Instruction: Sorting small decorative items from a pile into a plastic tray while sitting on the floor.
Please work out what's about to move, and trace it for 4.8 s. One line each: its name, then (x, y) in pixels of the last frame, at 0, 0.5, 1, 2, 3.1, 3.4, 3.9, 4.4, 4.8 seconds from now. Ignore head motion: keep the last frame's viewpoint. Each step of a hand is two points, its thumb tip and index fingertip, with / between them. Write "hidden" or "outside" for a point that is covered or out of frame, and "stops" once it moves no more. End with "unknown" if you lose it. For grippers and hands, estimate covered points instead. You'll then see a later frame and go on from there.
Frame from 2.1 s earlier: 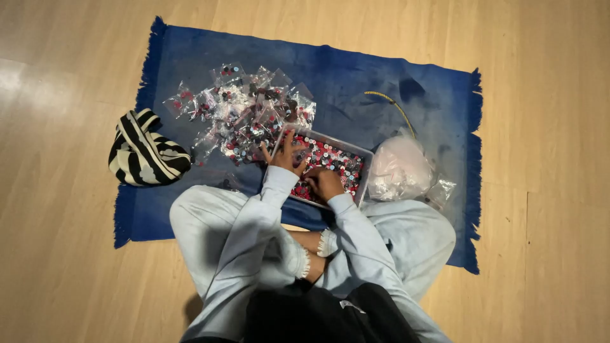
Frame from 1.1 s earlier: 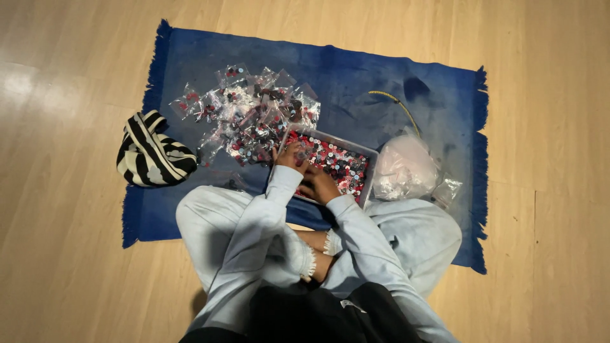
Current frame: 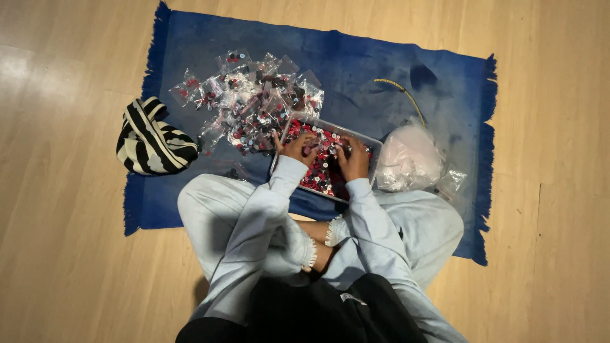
small clear plastic bag of buttons: (312, 148) (308, 145) (319, 147) (299, 142) (300, 143) (301, 145) (308, 147) (319, 155) (313, 152)
left hand: (320, 152)/(319, 135) (314, 147)/(306, 126) (322, 154)/(316, 129) (296, 133)/(304, 126) (308, 145)/(295, 141) (315, 144)/(295, 137) (319, 149)/(300, 140) (328, 165)/(311, 150) (323, 155)/(308, 144)
right hand: (336, 147)/(341, 139) (322, 165)/(320, 163) (328, 147)/(327, 139) (316, 169)/(313, 167) (300, 165)/(298, 149) (307, 183)/(297, 175) (327, 165)/(327, 163) (327, 153)/(327, 152) (343, 175)/(357, 169)

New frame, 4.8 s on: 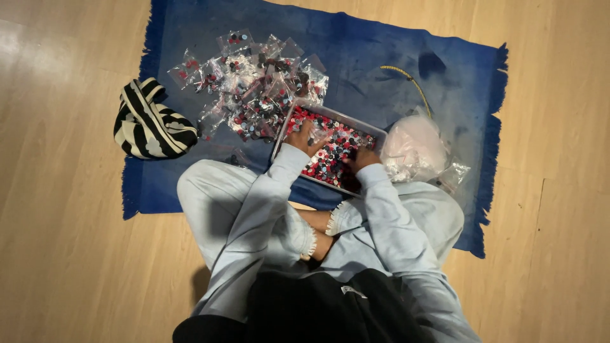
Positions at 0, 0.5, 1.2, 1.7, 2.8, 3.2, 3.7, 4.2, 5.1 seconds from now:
small clear plastic bag of buttons: (317, 136) (314, 134) (326, 135) (305, 128) (325, 137) (307, 128) (311, 133) (323, 145) (312, 137)
left hand: (328, 140)/(312, 128) (326, 140)/(310, 124) (331, 143)/(319, 128) (319, 126)/(300, 113) (328, 146)/(320, 129) (321, 130)/(306, 116) (325, 135)/(308, 116) (326, 154)/(320, 131) (320, 143)/(308, 130)
right hand: (346, 161)/(361, 155) (318, 156)/(318, 155) (339, 130)/(337, 126) (305, 167)/(306, 153) (335, 134)/(332, 130) (318, 158)/(327, 138) (324, 158)/(324, 154) (330, 143)/(334, 140) (314, 179)/(313, 169)

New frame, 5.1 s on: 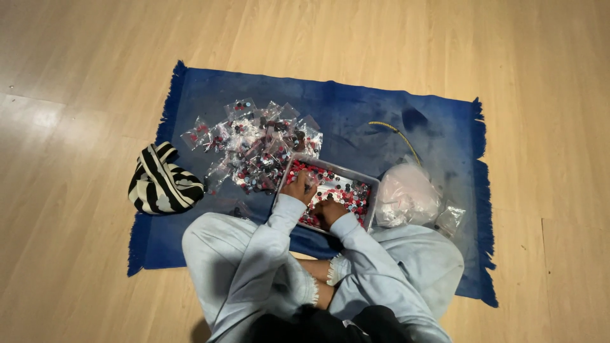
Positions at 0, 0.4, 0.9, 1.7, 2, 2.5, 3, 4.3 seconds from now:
small clear plastic bag of buttons: (310, 182) (320, 189) (324, 199) (311, 187) (312, 187) (316, 188) (321, 189) (312, 186)
left hand: (317, 187)/(307, 176) (320, 198)/(313, 182) (325, 209)/(320, 195) (315, 193)/(306, 179) (316, 191)/(307, 179) (319, 195)/(310, 181) (326, 195)/(319, 184) (319, 191)/(310, 178)
right hand: (315, 223)/(313, 214) (333, 205)/(333, 204) (330, 197)/(329, 194) (316, 212)/(320, 206) (323, 193)/(320, 193) (335, 189)/(334, 185) (328, 187)/(326, 184) (330, 198)/(330, 193)

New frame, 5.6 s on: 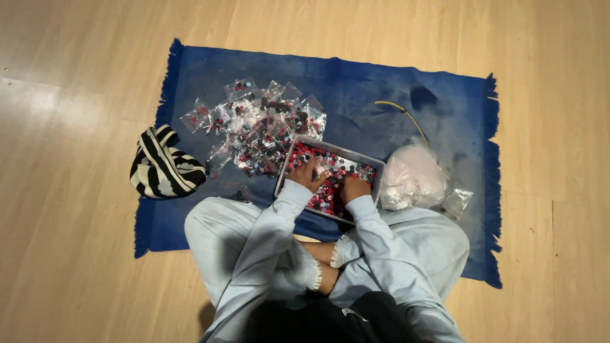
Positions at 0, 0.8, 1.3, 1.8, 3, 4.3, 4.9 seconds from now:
small clear plastic bag of buttons: (318, 171) (320, 170) (313, 169) (314, 169) (312, 172) (300, 171) (321, 171)
left hand: (326, 175)/(317, 161) (325, 174)/(317, 161) (320, 173)/(309, 156) (321, 172)/(310, 157) (322, 173)/(312, 160) (312, 165)/(303, 160) (326, 178)/(320, 163)
right hand: (344, 190)/(345, 188) (340, 169)/(344, 164) (320, 204)/(328, 191) (329, 188)/(330, 183) (308, 202)/(310, 197) (318, 195)/(319, 194) (332, 168)/(335, 161)

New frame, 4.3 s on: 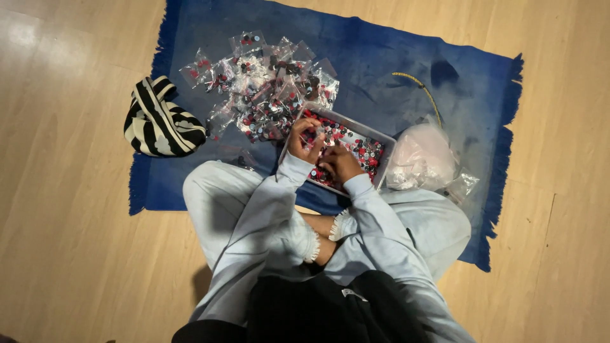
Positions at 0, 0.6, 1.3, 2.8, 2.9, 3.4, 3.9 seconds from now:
small clear plastic bag of buttons: (310, 138) (329, 138) (309, 126) (330, 145) (332, 142) (318, 135) (322, 139)
left hand: (323, 133)/(314, 127) (333, 146)/(328, 129) (321, 131)/(310, 116) (332, 159)/(329, 138) (333, 156)/(330, 136) (328, 140)/(321, 125) (329, 146)/(324, 130)
right hand: (322, 163)/(322, 162) (343, 138)/(348, 131) (325, 168)/(325, 162) (332, 147)/(338, 135) (340, 141)/(342, 131) (330, 174)/(331, 168) (344, 154)/(347, 152)

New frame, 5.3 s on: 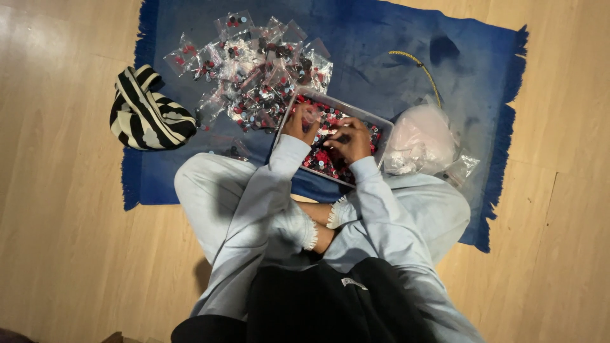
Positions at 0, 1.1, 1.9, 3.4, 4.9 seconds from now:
small clear plastic bag of buttons: (311, 118) (297, 112) (307, 117) (327, 128) (326, 127)
left hand: (323, 123)/(308, 106) (311, 115)/(297, 102) (319, 123)/(309, 107) (331, 139)/(327, 122) (329, 139)/(324, 119)
right hand: (325, 144)/(331, 138) (304, 162)/(303, 155) (343, 138)/(344, 134) (337, 126)/(332, 118) (335, 126)/(335, 119)

